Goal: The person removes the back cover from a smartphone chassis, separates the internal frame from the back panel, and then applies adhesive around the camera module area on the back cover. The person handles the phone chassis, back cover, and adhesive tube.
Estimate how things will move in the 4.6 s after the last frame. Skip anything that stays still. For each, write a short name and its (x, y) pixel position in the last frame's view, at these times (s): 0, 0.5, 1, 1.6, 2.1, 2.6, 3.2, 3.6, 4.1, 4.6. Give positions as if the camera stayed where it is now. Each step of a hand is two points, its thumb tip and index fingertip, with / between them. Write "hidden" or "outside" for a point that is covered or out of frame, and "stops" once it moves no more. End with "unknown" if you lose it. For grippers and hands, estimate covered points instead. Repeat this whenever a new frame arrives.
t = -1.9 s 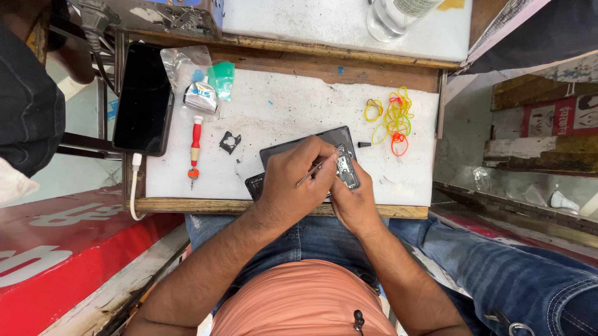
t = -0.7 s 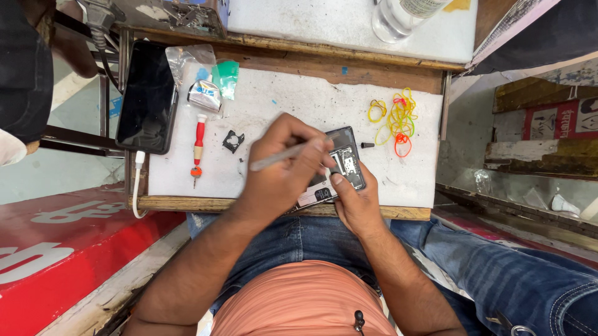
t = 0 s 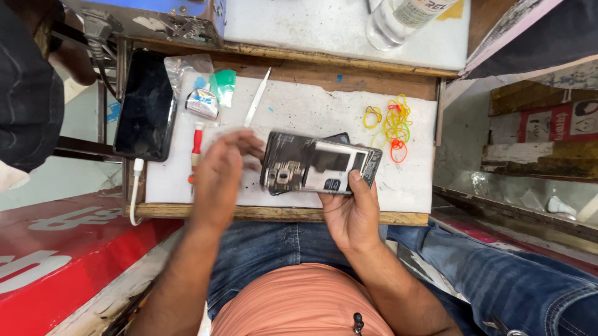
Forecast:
open smartphone chassis: (320, 165) (282, 147) (286, 156) (286, 158) (283, 156) (291, 154) (289, 155) (289, 156) (290, 158) (294, 163)
left hand: (243, 150)/(255, 133) (288, 161)/(280, 135) (293, 172)/(282, 141) (293, 172)/(282, 142) (290, 171)/(280, 141) (296, 170)/(288, 141) (294, 170)/(287, 138) (295, 170)/(288, 139) (296, 175)/(291, 145) (296, 177)/(291, 146)
right hand: (353, 174)/(351, 153) (328, 186)/(313, 177) (318, 199)/(313, 179) (319, 198)/(313, 178) (315, 197)/(309, 176) (320, 193)/(316, 173) (317, 200)/(312, 177) (315, 185)/(309, 180) (320, 183)/(315, 186) (320, 186)/(308, 161)

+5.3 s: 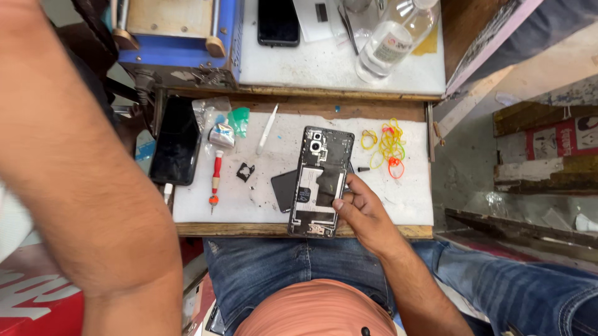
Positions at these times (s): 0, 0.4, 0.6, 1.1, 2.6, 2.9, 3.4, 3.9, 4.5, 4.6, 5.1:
open smartphone chassis: (320, 182) (322, 182) (322, 180) (304, 178) (313, 177) (316, 177) (317, 177) (317, 178) (313, 176) stops
left hand: outside/(64, 18) outside/(46, 20) (249, 128)/(255, 102) (305, 196)/(303, 178) (313, 196)/(311, 176) (314, 196)/(312, 178) (316, 197)/(313, 178) (317, 197)/(314, 180) (313, 194)/(312, 177) stops
right hand: (335, 202)/(328, 182) (337, 203)/(329, 183) (335, 203)/(329, 180) (329, 216)/(322, 174) (338, 212)/(337, 178) (339, 201)/(337, 180) (340, 199)/(336, 183) (339, 195)/(334, 187) (338, 190)/(330, 184) (335, 198)/(330, 182) (336, 189)/(327, 187)

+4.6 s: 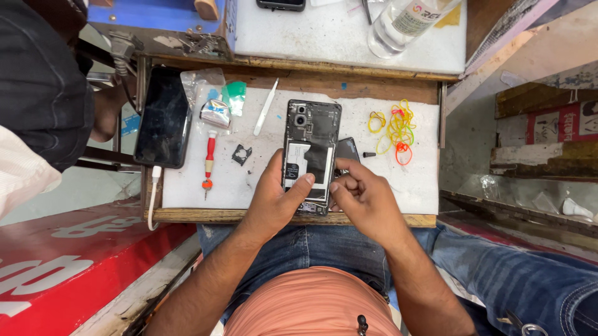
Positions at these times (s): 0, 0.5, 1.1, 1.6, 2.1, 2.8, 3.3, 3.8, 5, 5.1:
open smartphone chassis: (310, 157) (313, 161) (313, 162) (316, 161) (320, 165) (321, 165) (325, 165) stops
left hand: (311, 178)/(310, 161) (312, 181)/(312, 162) (312, 181)/(312, 162) (316, 183)/(312, 164) (318, 186)/(316, 167) (320, 188)/(316, 166) (323, 188)/(320, 164) stops
right hand: (335, 184)/(331, 166) (337, 174)/(327, 172) (340, 181)/(328, 173) (341, 175)/(335, 174) (348, 167)/(340, 171) (350, 165)/(344, 170) (356, 157)/(345, 166) (355, 161)/(345, 163) (354, 164)/(346, 165) (357, 157)/(348, 164)

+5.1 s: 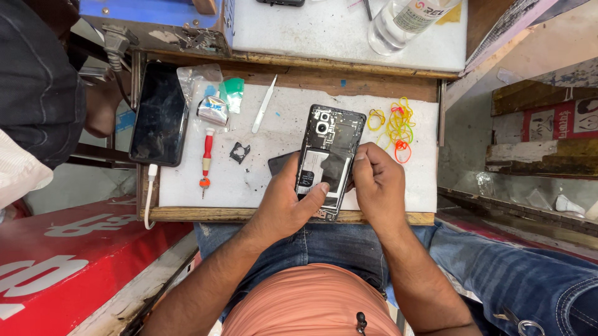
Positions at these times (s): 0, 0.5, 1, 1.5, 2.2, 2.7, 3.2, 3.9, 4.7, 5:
open smartphone chassis: (328, 162) (319, 163) (323, 166) (317, 163) (316, 158) (317, 157) (315, 155) (312, 156) (322, 174) (324, 172)
left hand: (324, 187)/(321, 162) (316, 185)/(317, 156) (319, 188)/(320, 160) (314, 183)/(316, 158) (313, 179)/(314, 157) (315, 180)/(309, 165) (315, 177)/(309, 162) (309, 176)/(309, 156) (315, 198)/(315, 169) (315, 198)/(313, 169)
right hand: (356, 154)/(347, 161) (343, 184)/(341, 160) (349, 183)/(340, 167) (339, 196)/(336, 161) (338, 178)/(328, 149) (336, 181)/(327, 160) (338, 188)/(331, 160) (333, 219)/(326, 160) (356, 173)/(365, 122) (359, 161)/(364, 124)

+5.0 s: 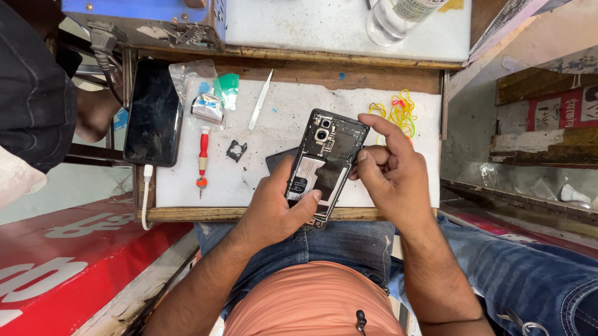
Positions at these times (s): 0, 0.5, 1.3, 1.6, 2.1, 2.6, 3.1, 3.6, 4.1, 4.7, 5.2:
right hand: (359, 157)/(364, 118) (360, 167)/(365, 123) (367, 152)/(366, 121) (369, 150)/(368, 122) (370, 147)/(365, 125) (367, 148)/(363, 127) (369, 149)/(366, 128) (358, 168)/(363, 123) (360, 165)/(364, 126) (361, 170)/(362, 125) (360, 160)/(361, 125)

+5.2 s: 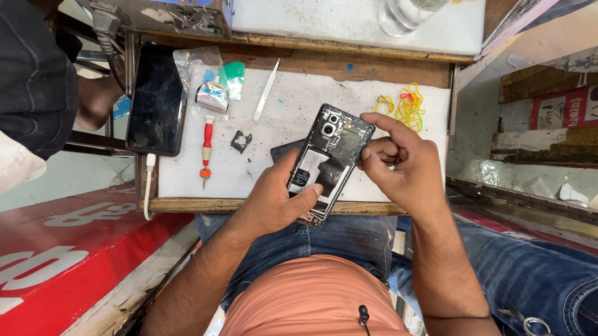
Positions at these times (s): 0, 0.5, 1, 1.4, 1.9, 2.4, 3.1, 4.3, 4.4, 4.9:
right hand: (365, 154)/(367, 118) (368, 146)/(366, 119) (369, 144)/(367, 121) (368, 142)/(365, 121) (369, 142)/(366, 123) (372, 143)/(368, 122) (375, 142)/(370, 123) (374, 137)/(369, 122) (375, 132)/(369, 121) (371, 140)/(366, 120)

